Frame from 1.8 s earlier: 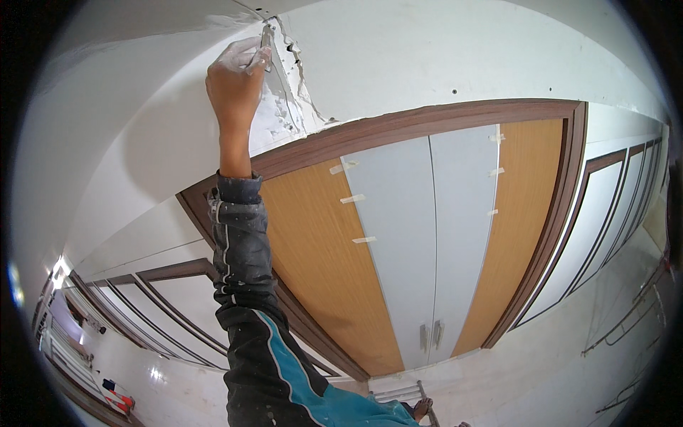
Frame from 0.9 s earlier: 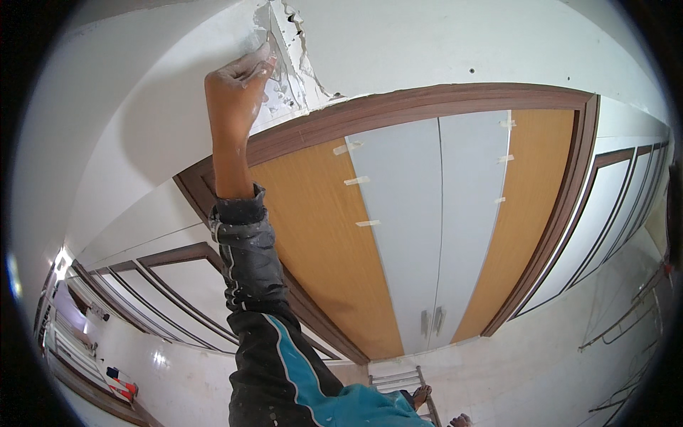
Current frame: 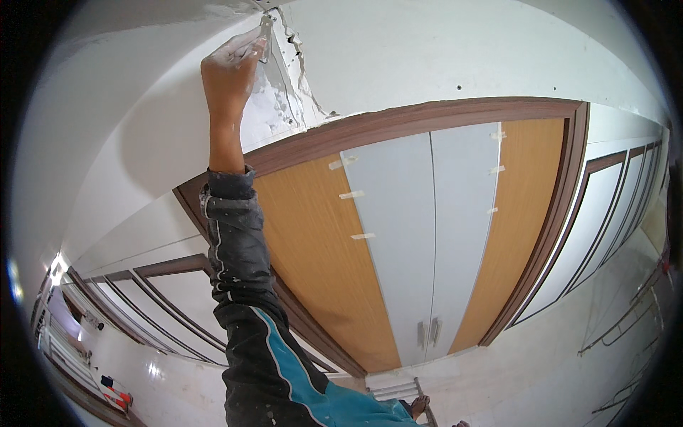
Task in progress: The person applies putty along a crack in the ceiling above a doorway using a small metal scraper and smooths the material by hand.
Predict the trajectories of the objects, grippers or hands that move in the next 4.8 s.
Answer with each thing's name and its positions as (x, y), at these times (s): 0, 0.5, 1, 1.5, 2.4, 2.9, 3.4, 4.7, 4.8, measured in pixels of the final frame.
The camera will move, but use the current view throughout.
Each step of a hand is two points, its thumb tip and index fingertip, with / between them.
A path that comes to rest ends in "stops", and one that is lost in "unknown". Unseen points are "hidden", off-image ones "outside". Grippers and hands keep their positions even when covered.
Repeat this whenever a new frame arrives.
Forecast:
small metal scraper: (265, 37) (268, 62) (283, 87) (269, 43) (283, 90) (280, 97) (308, 143) (303, 88) (266, 67)
left hand: (259, 42)/(254, 33) (267, 64)/(260, 56) (279, 96)/(273, 84) (265, 46)/(260, 36) (283, 101)/(276, 84) (281, 107)/(273, 91) (296, 150)/(291, 135) (300, 98)/(296, 91) (272, 80)/(269, 73)

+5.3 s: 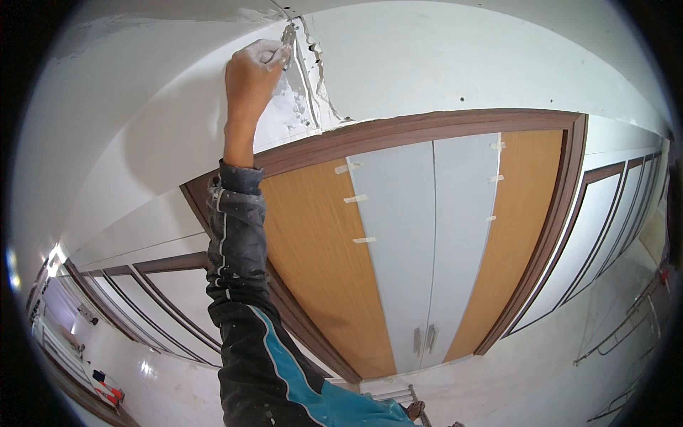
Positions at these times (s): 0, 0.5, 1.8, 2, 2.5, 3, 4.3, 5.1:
small metal scraper: (288, 43) (293, 61) (323, 148) (307, 124) (296, 115) (278, 76) (311, 135) (368, 313)
left hand: (286, 52)/(280, 47) (298, 70)/(289, 62) (321, 157)/(316, 145) (304, 134)/(299, 120) (288, 114)/(296, 107) (276, 73)/(281, 71) (320, 128)/(317, 125) (376, 317)/(372, 313)
right hand: outside (450, 425)/(456, 420) (451, 425)/(456, 420) (450, 424)/(455, 419) (451, 425)/(456, 420) outside/(450, 426) outside/(453, 425) (451, 426)/(455, 422)

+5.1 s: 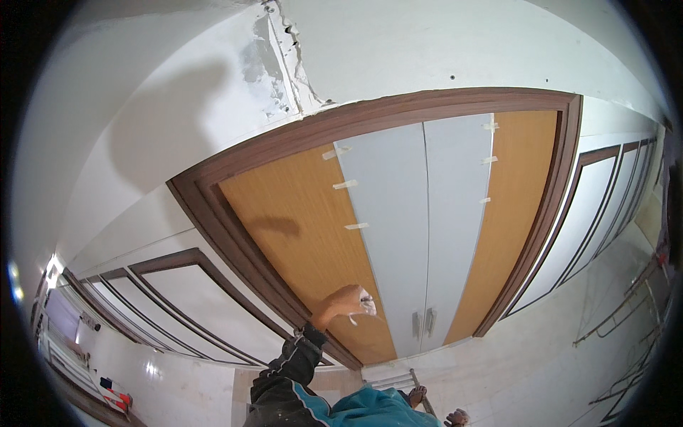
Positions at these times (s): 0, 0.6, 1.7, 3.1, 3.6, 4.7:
small metal scraper: (366, 301) (282, 145) (259, 36) (279, 45) (277, 44) (281, 40)
left hand: (374, 305)/(370, 301) (278, 138)/(284, 132) (257, 34)/(252, 32) (277, 48)/(270, 43) (273, 49)/(269, 42) (271, 56)/(274, 42)

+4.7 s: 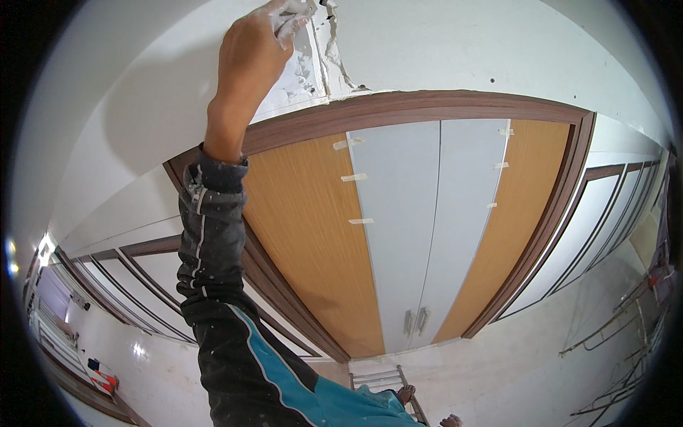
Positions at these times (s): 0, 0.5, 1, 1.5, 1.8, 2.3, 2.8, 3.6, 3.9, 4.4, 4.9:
small metal scraper: (307, 11) (305, 10) (309, 13) (308, 15) (305, 15) (314, 40) (307, 10) (305, 46) (309, 23) (307, 39) (297, 33)
left hand: (293, 27)/(298, 13) (294, 15)/(297, 3) (297, 16)/(302, 9) (291, 22)/(297, 9) (290, 24)/(295, 12) (297, 49)/(302, 42) (291, 17)/(294, 7) (288, 53)/(294, 47) (293, 30)/(298, 18) (288, 52)/(293, 38) (287, 46)/(290, 34)

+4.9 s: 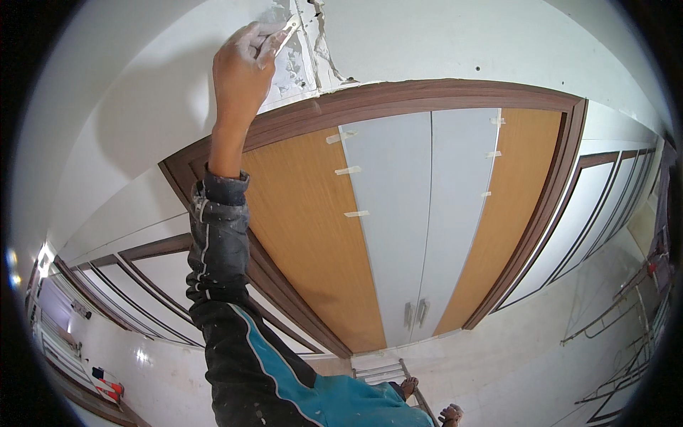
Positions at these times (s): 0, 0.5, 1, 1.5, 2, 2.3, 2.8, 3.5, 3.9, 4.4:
small metal scraper: (287, 32) (301, 61) (302, 77) (302, 75) (306, 77) (302, 84) (297, 86) (303, 87) (314, 77) (376, 298)
left hand: (277, 44)/(280, 33) (285, 71)/(291, 63) (292, 83)/(291, 76) (292, 84)/(292, 76) (290, 94)/(296, 84) (295, 96)/(295, 88) (290, 98)/(294, 89) (301, 98)/(299, 91) (308, 97)/(307, 90) (375, 300)/(378, 296)
right hand: (440, 414)/(444, 409) (447, 411)/(449, 407) (449, 409)/(449, 405) (451, 407)/(449, 404) (450, 410)/(451, 406) (449, 408)/(450, 404) (441, 409)/(444, 405) (454, 406)/(454, 404) (453, 407)/(450, 406) (449, 398)/(449, 395)

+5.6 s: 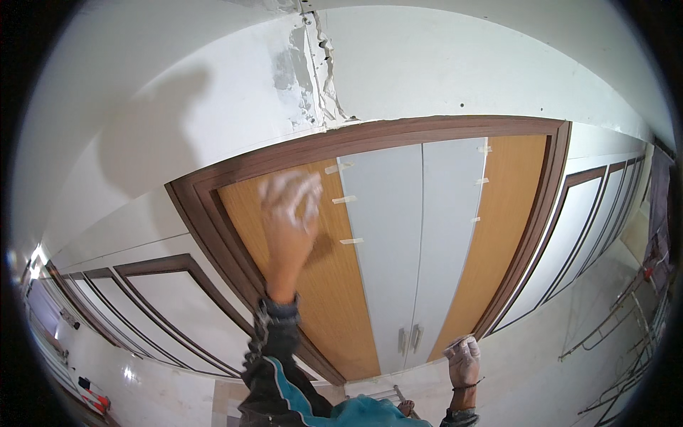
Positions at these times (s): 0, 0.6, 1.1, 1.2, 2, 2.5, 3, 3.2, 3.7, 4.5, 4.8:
small metal scraper: (452, 348) (464, 354) (471, 358) (472, 359) (478, 365) (480, 363) (483, 365) (485, 366) (485, 376) (415, 169) (332, 74)
left hand: (324, 192)/(322, 181) (318, 112)/(323, 105) (324, 111)/(332, 94) (327, 123)/(330, 99) (330, 129)/(328, 114) (329, 126)/(326, 112) (322, 117)/(325, 109) (322, 102)/(326, 95) (318, 83)/(317, 76) (266, 85)/(287, 63) (242, 76)/(253, 58)
right hand: (464, 343)/(462, 344) (474, 347)/(473, 348) (482, 350)/(480, 350) (485, 350)/(482, 350) (489, 358)/(488, 356) (488, 361)/(487, 359) (490, 364)/(489, 362) (489, 366)/(488, 364) (494, 371)/(493, 371) (420, 173)/(419, 164) (341, 87)/(340, 74)

